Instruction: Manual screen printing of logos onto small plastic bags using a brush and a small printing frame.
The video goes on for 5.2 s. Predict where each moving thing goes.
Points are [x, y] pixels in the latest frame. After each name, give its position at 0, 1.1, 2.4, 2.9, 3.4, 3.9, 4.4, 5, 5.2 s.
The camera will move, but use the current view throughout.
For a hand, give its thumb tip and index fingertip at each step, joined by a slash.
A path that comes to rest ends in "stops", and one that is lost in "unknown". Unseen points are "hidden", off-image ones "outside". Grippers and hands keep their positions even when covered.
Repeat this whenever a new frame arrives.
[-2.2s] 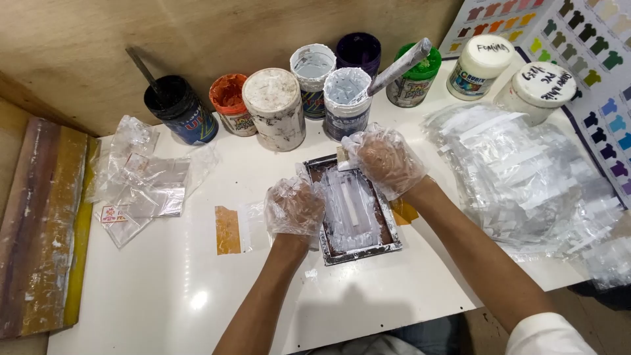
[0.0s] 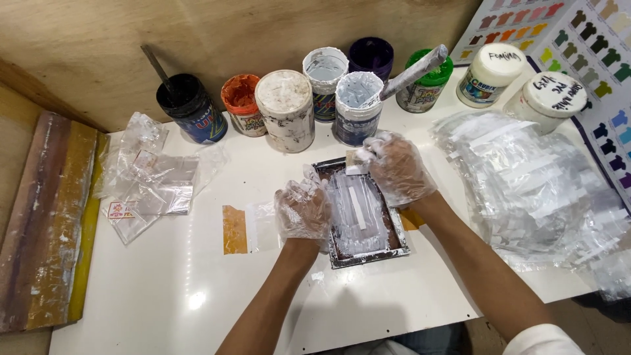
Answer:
small ink-stained screen printing frame: [358, 212] [365, 201] [353, 286] [344, 298] [340, 293] stops
small wooden squeegee: [356, 162] [366, 151] [305, 242] [287, 285] stops
clear plastic bag with white printed stripes: [325, 221] [325, 221] [325, 221] [325, 221] [312, 215] [320, 218] [323, 218] [292, 195] [293, 192]
left hand: [331, 217]/[318, 202] [300, 211]/[290, 171] [224, 159]/[223, 165] [249, 169]/[248, 163] [276, 186]/[274, 181] [298, 203]/[286, 192] [294, 207]/[287, 205] [265, 167]/[270, 169] [262, 165]/[269, 158]
right hand: [357, 153]/[361, 144] [381, 148]/[387, 163] [318, 242]/[318, 233] [308, 270]/[307, 260] [283, 214]/[280, 212] [311, 154]/[309, 167] [319, 152]/[315, 162] [310, 223]/[309, 228] [305, 185]/[298, 196]

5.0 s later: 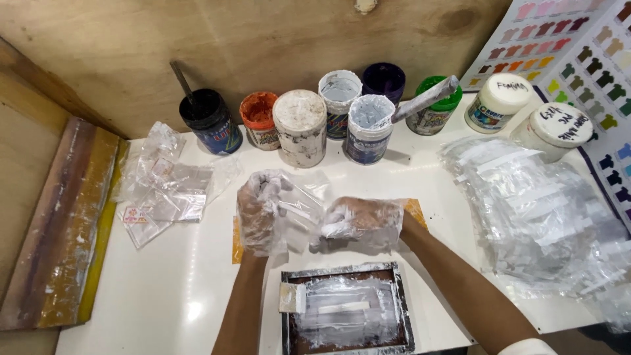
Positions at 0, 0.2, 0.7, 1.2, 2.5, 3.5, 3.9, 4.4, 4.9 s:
clear plastic bag with white printed stripes: [304, 209] [305, 206] [340, 178] [413, 187] [539, 189] [535, 196] [533, 201] hidden hidden
left hand: [279, 180]/[283, 183] [276, 179]/[284, 173] [312, 189]/[320, 184] [388, 203]/[395, 197] [541, 232]/[540, 244] [550, 264]/[549, 282] [530, 237]/[527, 237] [520, 181]/[487, 169] [421, 177]/[409, 175]
right hand: [319, 238]/[317, 242] [316, 200]/[309, 210] [429, 147]/[361, 130] [472, 106]/[416, 102] [528, 126]/[524, 117] [516, 119]/[519, 110] [524, 102]/[515, 110] [534, 95]/[493, 94] [470, 101]/[463, 99]

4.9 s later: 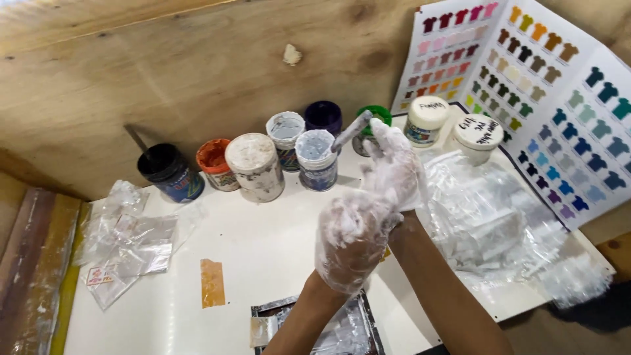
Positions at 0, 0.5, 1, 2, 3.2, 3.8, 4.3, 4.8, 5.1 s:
plain clear plastic bag: hidden hidden hidden hidden [130, 235] [219, 219] [244, 229] [289, 233] [285, 236]
left hand: [361, 197]/[354, 197] [327, 223]/[332, 227] [288, 261]/[287, 269] [251, 227]/[265, 210] [136, 241]/[121, 254] [202, 220]/[197, 223] [196, 224]/[203, 223] [222, 229]/[226, 220] [269, 247]/[250, 207]
right hand: [385, 128]/[382, 127] [390, 159]/[336, 103] [321, 117]/[296, 162] [284, 147]/[247, 145] [244, 188]/[242, 191] [230, 209]/[232, 204] [271, 215]/[264, 204] [315, 212]/[309, 213] [312, 213]/[316, 212]

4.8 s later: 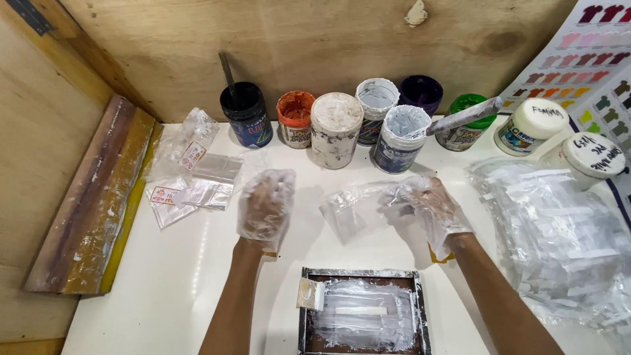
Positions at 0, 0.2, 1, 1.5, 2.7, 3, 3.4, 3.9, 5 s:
plain clear plastic bag: [360, 207] [362, 210] [380, 209] [379, 211] [351, 228] stops
left hand: [293, 184]/[298, 176] [338, 216]/[326, 169] [362, 257]/[342, 164] [338, 235]/[344, 183] [298, 216]/[300, 181] [304, 224]/[299, 191] [297, 219]/[282, 186] [296, 230]/[275, 191] [299, 226]/[277, 187]
right hand: [396, 193]/[386, 193] [398, 194]/[402, 194] [420, 195]/[395, 165] [436, 189]/[418, 170] [478, 248]/[457, 213] [436, 210]/[445, 204] [418, 219]/[421, 205] [420, 215]/[421, 203] [417, 226]/[424, 193]

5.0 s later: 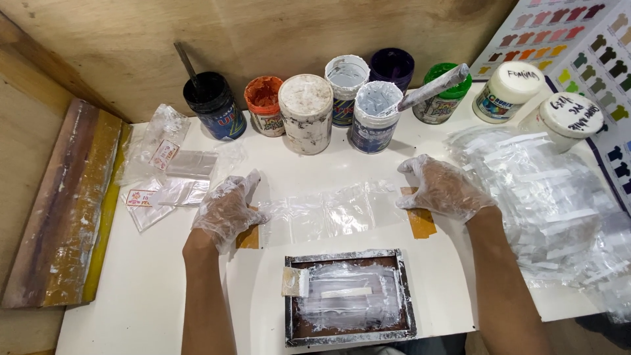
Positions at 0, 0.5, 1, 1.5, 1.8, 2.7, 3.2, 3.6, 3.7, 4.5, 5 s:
left hand: [276, 216]/[253, 178] [275, 219]/[255, 179] [276, 217]/[254, 179] [276, 213]/[255, 176] [276, 214]/[254, 176] [270, 221]/[255, 178] [269, 216]/[255, 179] [268, 216]/[255, 177] [268, 216]/[254, 179] [272, 218]/[254, 181] [267, 206]/[255, 180]
right hand: [396, 204]/[402, 170] [398, 195]/[405, 170] [398, 219]/[404, 172] [405, 209]/[406, 181] [392, 188]/[403, 174] [398, 193]/[406, 167] [403, 190]/[407, 171] [396, 192]/[404, 167] [395, 192]/[404, 166] [399, 193]/[406, 168] [403, 189]/[407, 178]

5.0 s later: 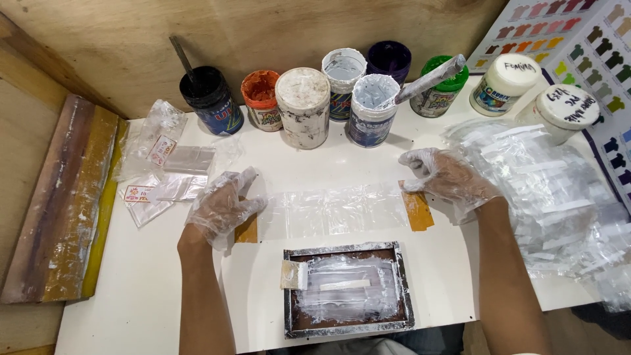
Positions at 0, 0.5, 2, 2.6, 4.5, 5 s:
small ink-stained screen printing frame: [347, 288] [347, 288] [347, 288] [347, 288] [318, 205] [323, 216]
small wooden squeegee: [294, 275] [294, 275] [294, 275] [294, 275] [309, 145] [317, 156]
left hand: [265, 200]/[252, 175] [234, 162]/[233, 171] [268, 203]/[253, 172] [239, 164]/[250, 160] [274, 200]/[254, 187] [278, 196]/[261, 179]
right hand: [400, 182]/[405, 171] [398, 153]/[400, 151] [395, 167]/[398, 156] [376, 144]/[370, 146] [337, 188]/[352, 177] [335, 132]/[333, 143]

